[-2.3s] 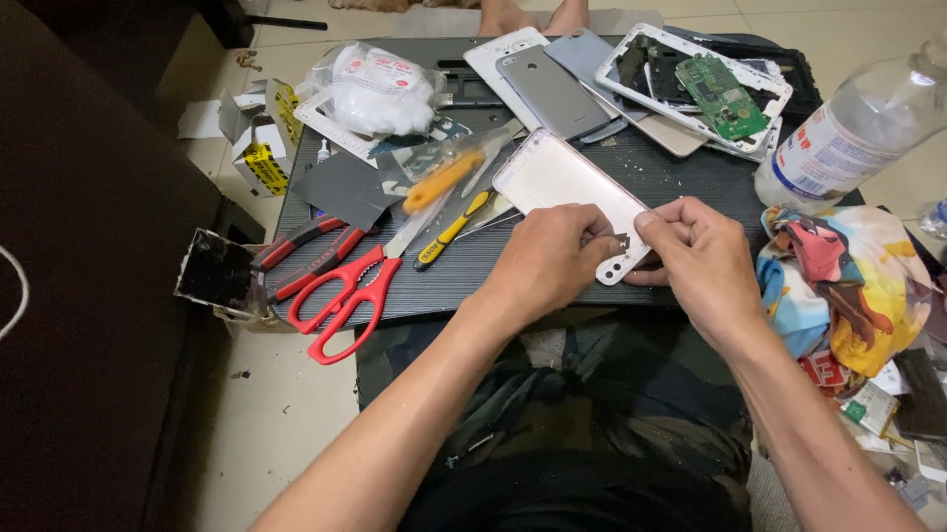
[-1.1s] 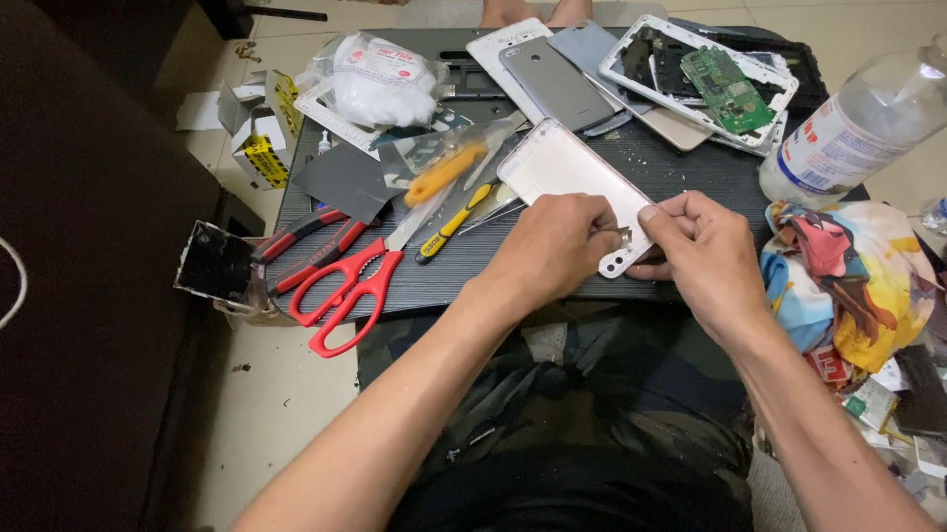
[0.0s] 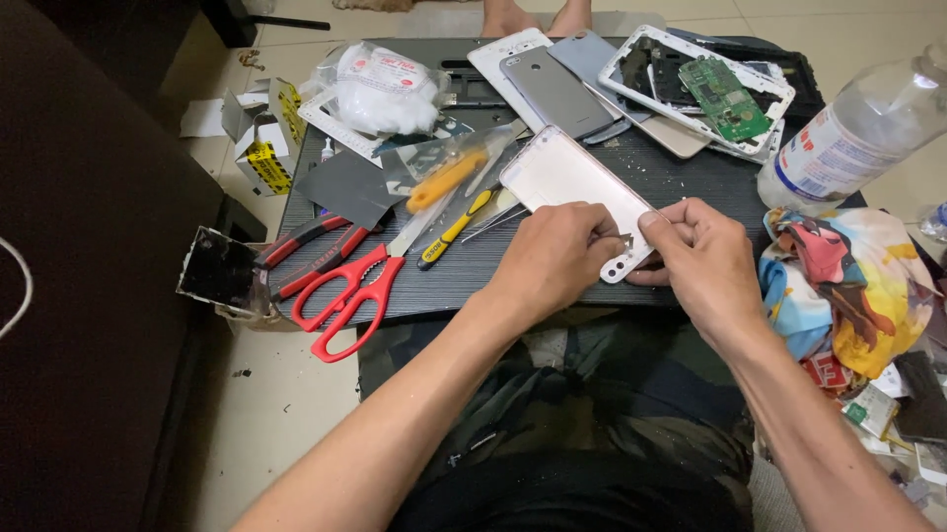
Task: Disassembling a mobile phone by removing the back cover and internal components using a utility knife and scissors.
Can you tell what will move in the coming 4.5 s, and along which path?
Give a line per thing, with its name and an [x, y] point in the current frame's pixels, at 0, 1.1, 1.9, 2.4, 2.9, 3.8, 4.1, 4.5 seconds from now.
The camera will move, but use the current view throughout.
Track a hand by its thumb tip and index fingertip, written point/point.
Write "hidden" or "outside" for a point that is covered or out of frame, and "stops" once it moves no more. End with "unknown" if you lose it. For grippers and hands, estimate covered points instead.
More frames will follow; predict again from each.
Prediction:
pale gold phone back cover: [582, 198] [582, 199] [582, 201] [580, 201] [581, 200] [579, 199] [603, 174] [613, 167]
small razor blade: [623, 241] [625, 242] [628, 243] [623, 239] [626, 244] [620, 223] [613, 182] [613, 219]
left hand: [611, 243]/[606, 247] [615, 244]/[618, 239] [614, 244]/[611, 247] [611, 245]/[606, 248] [614, 249]/[611, 252] [611, 233]/[607, 230] [608, 193]/[605, 190] [603, 224]/[606, 218]
right hand: [650, 220]/[645, 229] [648, 220]/[643, 229] [647, 221]/[642, 230] [647, 219]/[641, 229] [648, 220]/[642, 228] [649, 216]/[641, 218] [654, 214]/[657, 207] [658, 215]/[667, 203]

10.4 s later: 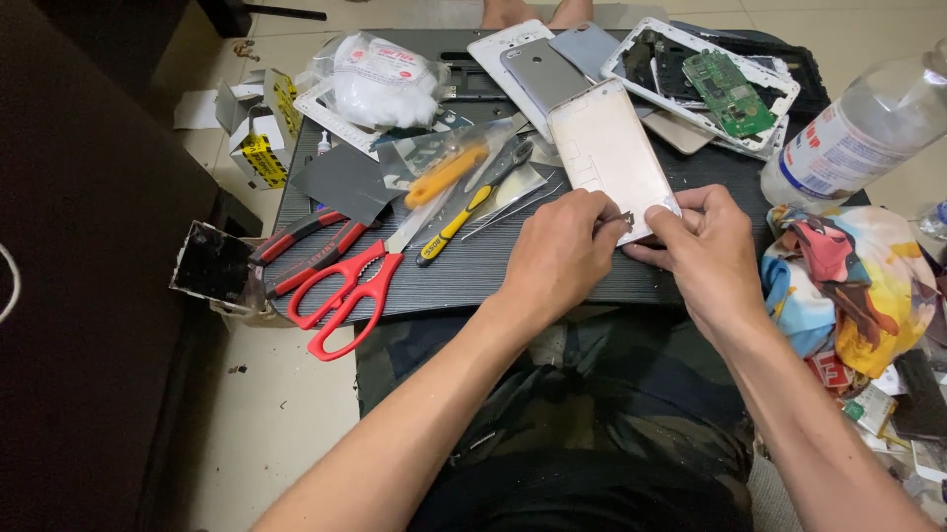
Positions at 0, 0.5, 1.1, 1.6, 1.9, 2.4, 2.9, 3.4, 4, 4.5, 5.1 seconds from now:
pale gold phone back cover: [614, 163] [614, 157] [634, 137] [632, 139] [632, 138] [626, 142] [623, 143] [613, 155] [614, 156] [609, 161] [606, 160]
left hand: [615, 225]/[613, 223] [613, 223]/[614, 221] [609, 223]/[613, 217] [624, 216]/[630, 209] [627, 214]/[631, 205] [626, 217]/[628, 211] [626, 216]/[624, 211] [626, 219]/[617, 219] [626, 220]/[622, 222] [619, 221]/[615, 228] [630, 219]/[627, 221]
right hand: [658, 211]/[670, 200] [657, 206]/[669, 195] [673, 204]/[684, 189] [679, 203]/[664, 192] [674, 202]/[662, 191] [669, 202]/[659, 190] [667, 198]/[655, 187] [679, 188]/[656, 204] stops

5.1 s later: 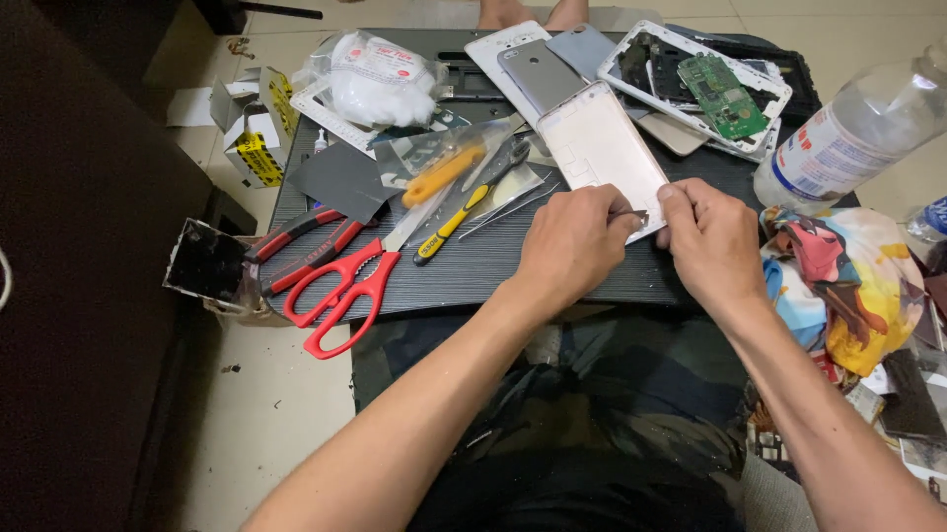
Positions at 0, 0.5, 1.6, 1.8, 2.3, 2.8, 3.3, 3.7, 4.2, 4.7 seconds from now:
pale gold phone back cover: [602, 163] [603, 167] [593, 176] [591, 178] [591, 177] [593, 172] [589, 180] [588, 183] [589, 184] [593, 176]
right hand: [673, 192]/[655, 207] [670, 195]/[652, 210] [667, 194]/[648, 217] stops

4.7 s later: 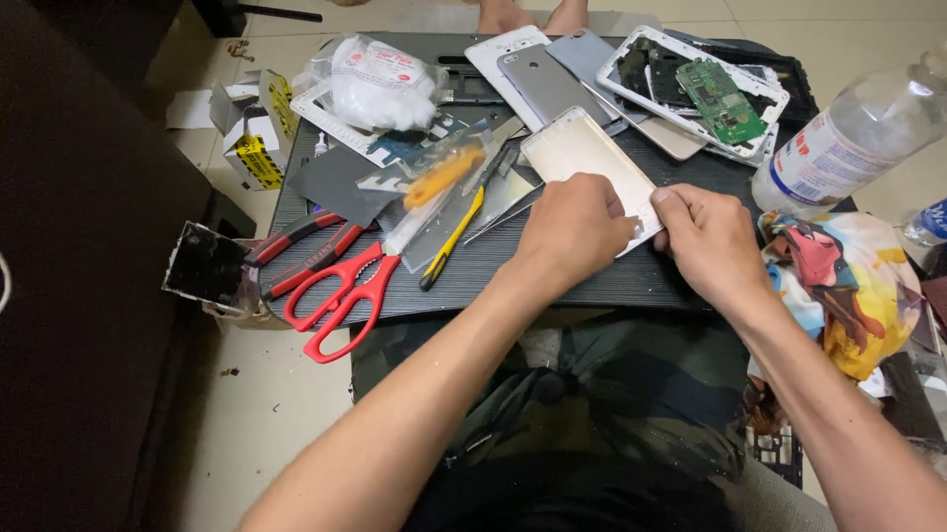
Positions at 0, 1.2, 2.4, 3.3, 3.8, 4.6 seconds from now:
pale gold phone back cover: [592, 180] [613, 168] [606, 172] [588, 195] stops
small razor blade: [633, 226] [547, 238] [547, 238] [547, 238] hidden hidden
yellow-handled knife: [469, 160] hidden [475, 143] [533, 162] [555, 154] [555, 159]
clear plastic sheet: [435, 195] [443, 188] [471, 230] [440, 222] stops
yellow and black screwdriver: [465, 220] hidden [505, 239] [499, 247] hidden hidden
left hand: [618, 225]/[615, 226] [488, 166]/[469, 145] [464, 169]/[458, 157] [499, 109]/[504, 115] [590, 168]/[574, 162] [586, 172]/[575, 181]
right hand: [666, 196]/[646, 227] [677, 194]/[657, 204] [669, 196]/[650, 204] [659, 207]/[635, 218] stops

